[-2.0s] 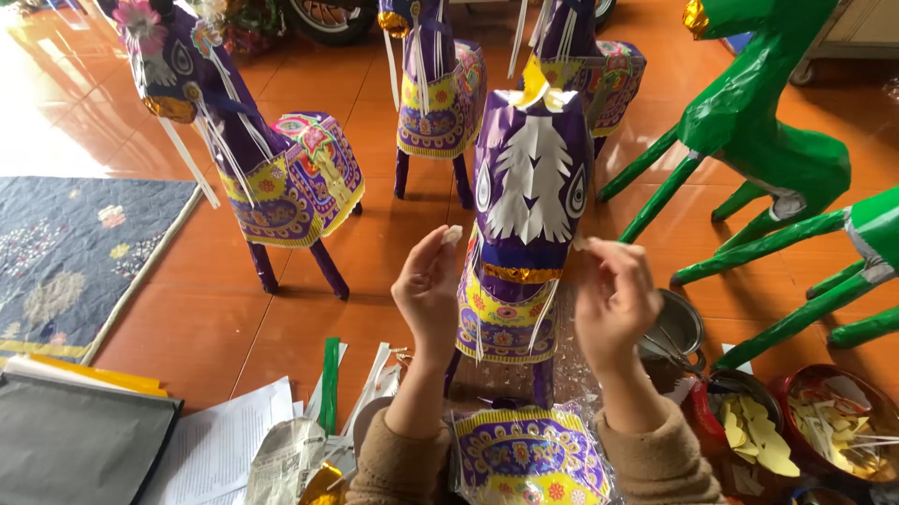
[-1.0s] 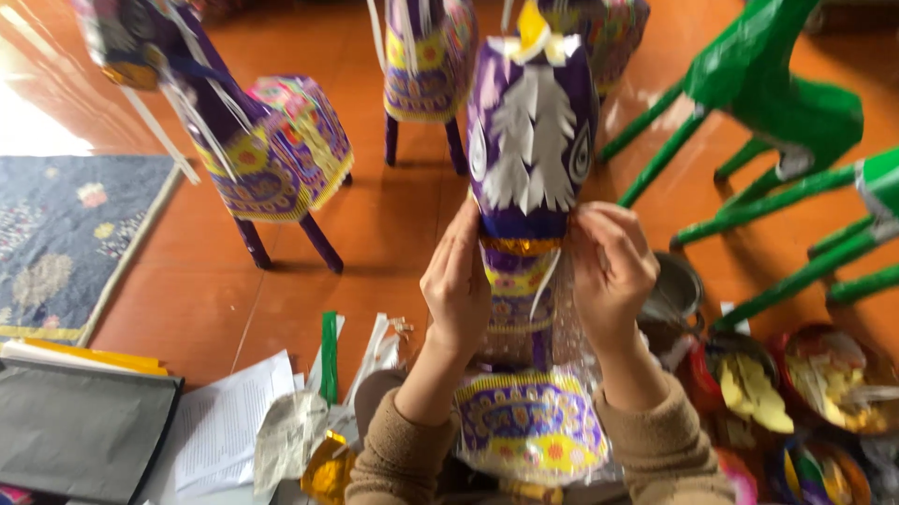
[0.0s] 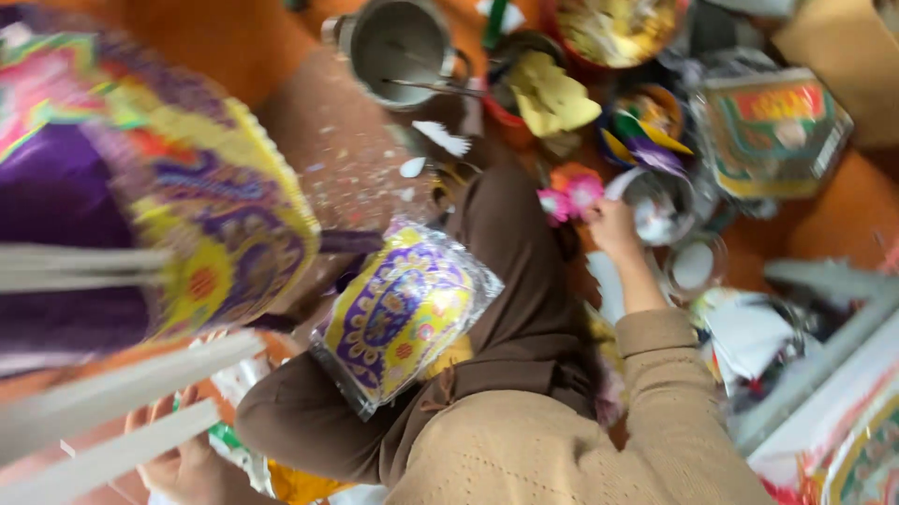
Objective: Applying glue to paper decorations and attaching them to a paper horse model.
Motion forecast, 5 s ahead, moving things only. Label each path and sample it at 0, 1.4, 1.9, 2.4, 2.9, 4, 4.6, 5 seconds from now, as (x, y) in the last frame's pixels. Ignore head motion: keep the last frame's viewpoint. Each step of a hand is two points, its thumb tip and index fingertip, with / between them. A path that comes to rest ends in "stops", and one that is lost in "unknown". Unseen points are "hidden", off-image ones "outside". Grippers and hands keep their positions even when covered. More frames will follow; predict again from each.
plastic packet of purple and yellow decorations: (405, 311) (405, 311) (396, 306) (398, 324) (384, 337) (314, 467) stops
left hand: (186, 404)/(146, 397) (284, 377)/(271, 363) (442, 346)/(435, 332) (425, 368)/(432, 364) (433, 371)/(432, 348) outside outside outside
right hand: (589, 213)/(586, 214) (559, 184)/(558, 185) (413, 216)/(412, 211) (403, 221)/(405, 222) (389, 207)/(386, 196) unknown

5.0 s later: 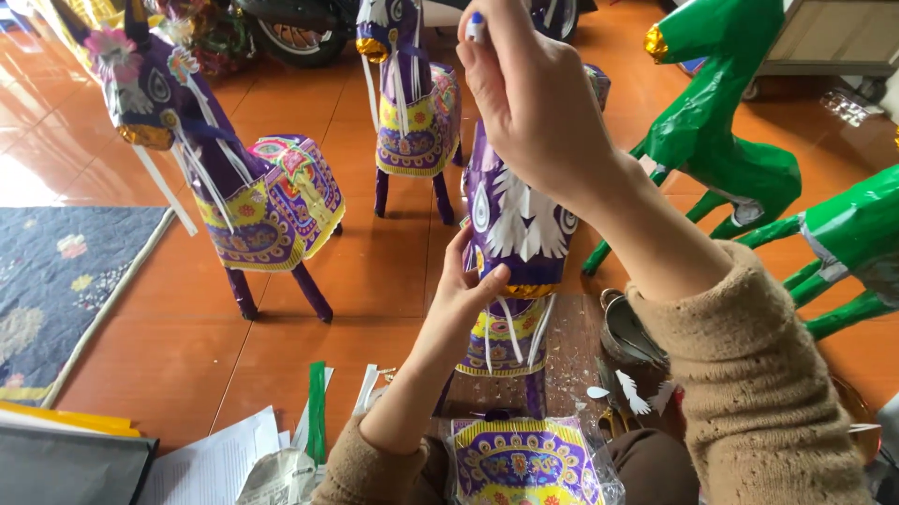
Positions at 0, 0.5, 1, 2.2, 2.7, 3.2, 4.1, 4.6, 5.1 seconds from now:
blue and white pen: (476, 27) (467, 29) (474, 32) hidden hidden hidden (584, 280) (651, 286) (589, 395)
left hand: (506, 269)/(477, 222) (504, 268)/(476, 223) (502, 269)/(475, 224) (500, 270)/(473, 225) (501, 267)/(472, 225) (493, 277)/(460, 226) (463, 248)/(485, 203) (418, 279)/(426, 252) (495, 436)/(502, 420)
right hand: (468, 42)/(473, 46) (457, 40)/(465, 38) (466, 36)/(478, 51) (462, 40)/(478, 83) unknown

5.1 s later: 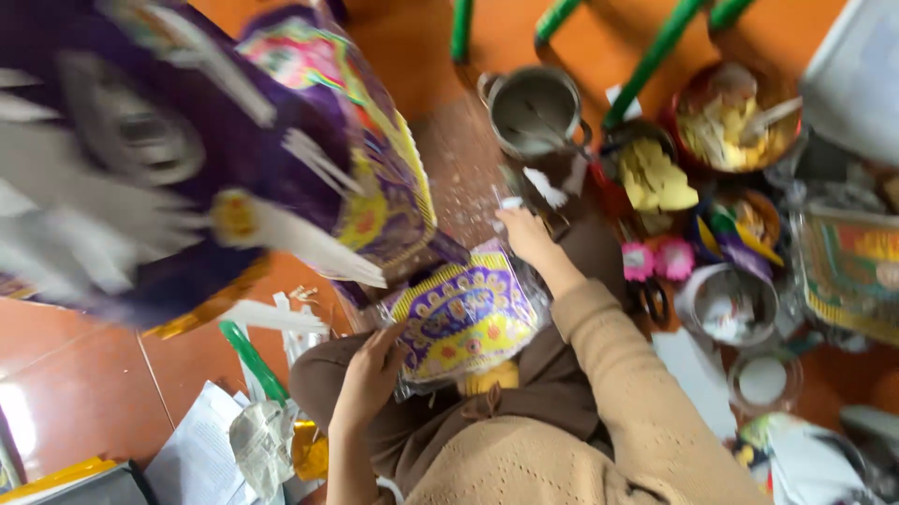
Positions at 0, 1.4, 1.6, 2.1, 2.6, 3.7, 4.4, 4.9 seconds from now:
folded purple paper ear: hidden (413, 313) (429, 320) (433, 321) (413, 317) (456, 347) (457, 326) (460, 321)
folded purple paper ear: hidden hidden hidden hidden (462, 301) (444, 274) stops
left hand: (403, 346)/(406, 322) (413, 314)/(414, 303) (419, 320)/(417, 310) (429, 328)/(428, 320) (407, 331)/(410, 323) (446, 350)/(448, 347) (447, 337)/(460, 340) (451, 334)/(468, 336)
right hand: (517, 227)/(496, 213) (481, 153)/(490, 131) (478, 181)/(475, 159) (434, 318)/(411, 305) (451, 308)/(429, 290) (494, 326)/(499, 332) (641, 267)/(640, 257) (666, 240)/(666, 233)

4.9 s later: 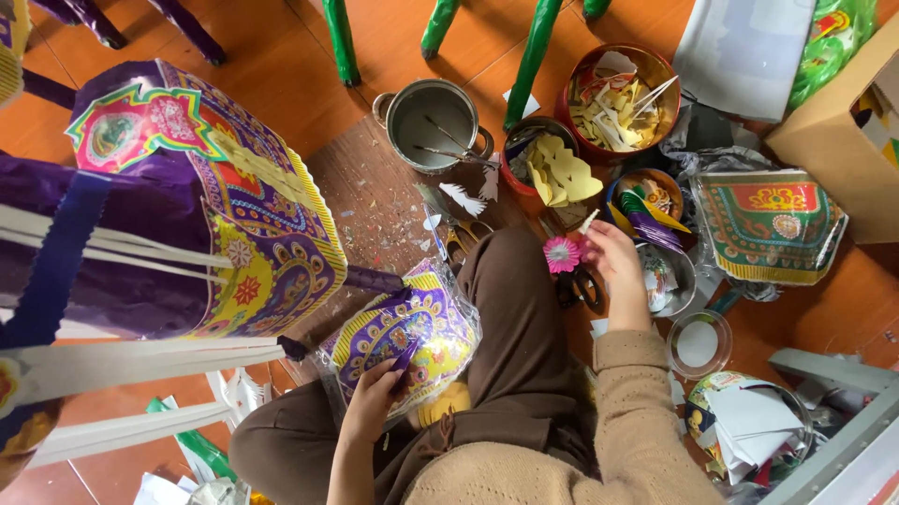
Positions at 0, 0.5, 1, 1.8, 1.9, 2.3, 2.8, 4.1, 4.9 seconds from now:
folded purple paper ear: (405, 356) (396, 332) (393, 333) (381, 339) (381, 340) (397, 340) (399, 337) (389, 346) (409, 322)
small gold foil cutout: (589, 222) (506, 252) (401, 332) (383, 334) (382, 336) (396, 332) (401, 328) (392, 345) (406, 330)
left hand: (398, 371)/(415, 370) (388, 357)/(391, 345) (403, 351)/(393, 329) (389, 345)/(390, 343) (389, 345)/(392, 346) (402, 347)/(408, 348) (401, 345)/(406, 349) (386, 356)/(391, 341) (405, 342)/(410, 326)
right hand: (589, 233)/(589, 226) (505, 258)/(509, 258) (411, 340)/(404, 335) (407, 342)/(402, 327) (403, 338)/(406, 308) (395, 349)/(395, 278) (403, 339)/(412, 273) (413, 316)/(424, 262) (416, 322)/(431, 261)

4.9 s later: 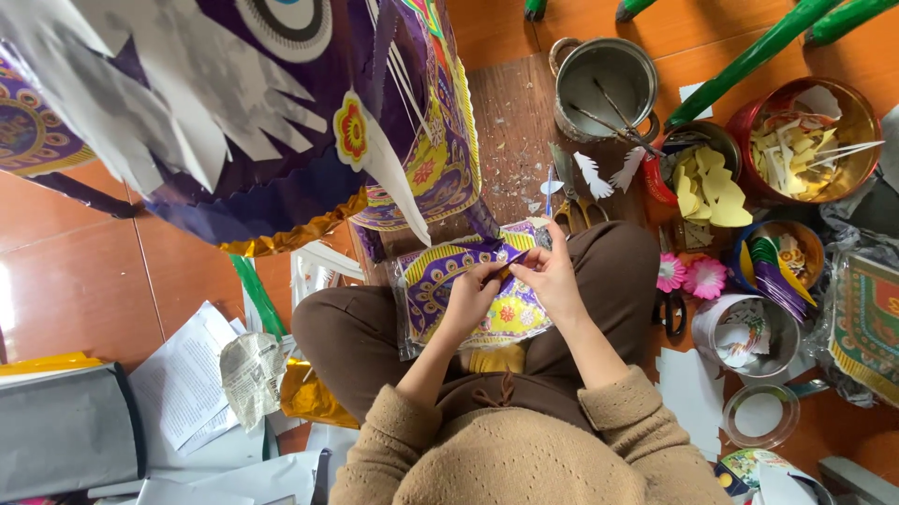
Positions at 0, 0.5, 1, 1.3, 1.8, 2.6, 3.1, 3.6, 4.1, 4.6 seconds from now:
folded purple paper ear: (506, 265) (507, 272) (509, 274) (505, 275) (499, 276) (498, 282) (502, 281) (506, 282) (503, 281) (480, 243)
small gold foil cutout: (500, 272) hidden hidden hidden (501, 274) (497, 280) hidden hidden hidden (503, 249)
left hand: (497, 282)/(507, 269) (508, 272)/(506, 242) (506, 273)/(525, 238) (504, 269)/(515, 232) (494, 269)/(500, 229) (493, 268)/(496, 233) (502, 285)/(498, 250) (510, 293)/(510, 258) (507, 284)/(504, 254) (434, 266)/(435, 250)
right hand: (511, 269)/(550, 217) (512, 272)/(550, 216) (512, 277)/(541, 214) (507, 279)/(538, 214) (509, 280)/(532, 218) (506, 281)/(530, 217) (508, 274)/(535, 218) (509, 273)/(534, 218) (518, 262)/(542, 217) (543, 259)/(543, 231)

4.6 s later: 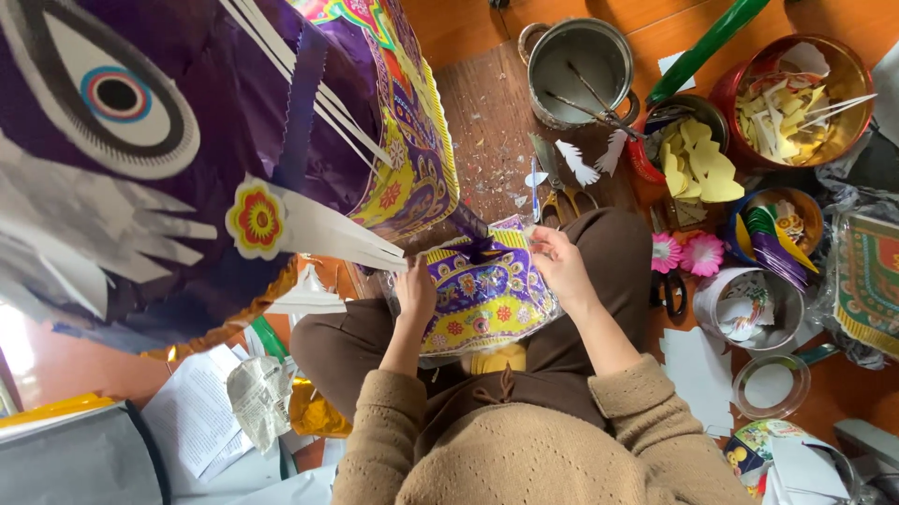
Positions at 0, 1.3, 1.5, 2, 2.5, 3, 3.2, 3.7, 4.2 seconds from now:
folded purple paper ear: (449, 245) (435, 324) (427, 323) (496, 396) (437, 335) (417, 332) (409, 347) (395, 355) (419, 348)
left hand: (426, 275)/(425, 258) (414, 309)/(411, 306) (405, 309)/(406, 307) (505, 358)/(511, 365) (455, 320)/(461, 325) (436, 312)/(447, 294) (429, 326)/(445, 308) (410, 335)/(429, 313) (440, 314)/(463, 315)
right hand: (531, 259)/(529, 231) (520, 147)/(547, 94) (520, 146)/(537, 93) (551, 153)/(531, 100) (521, 176)/(529, 122) (505, 340)/(450, 308) (492, 331)/(438, 320) (517, 293)/(447, 307) (489, 313)/(491, 241)

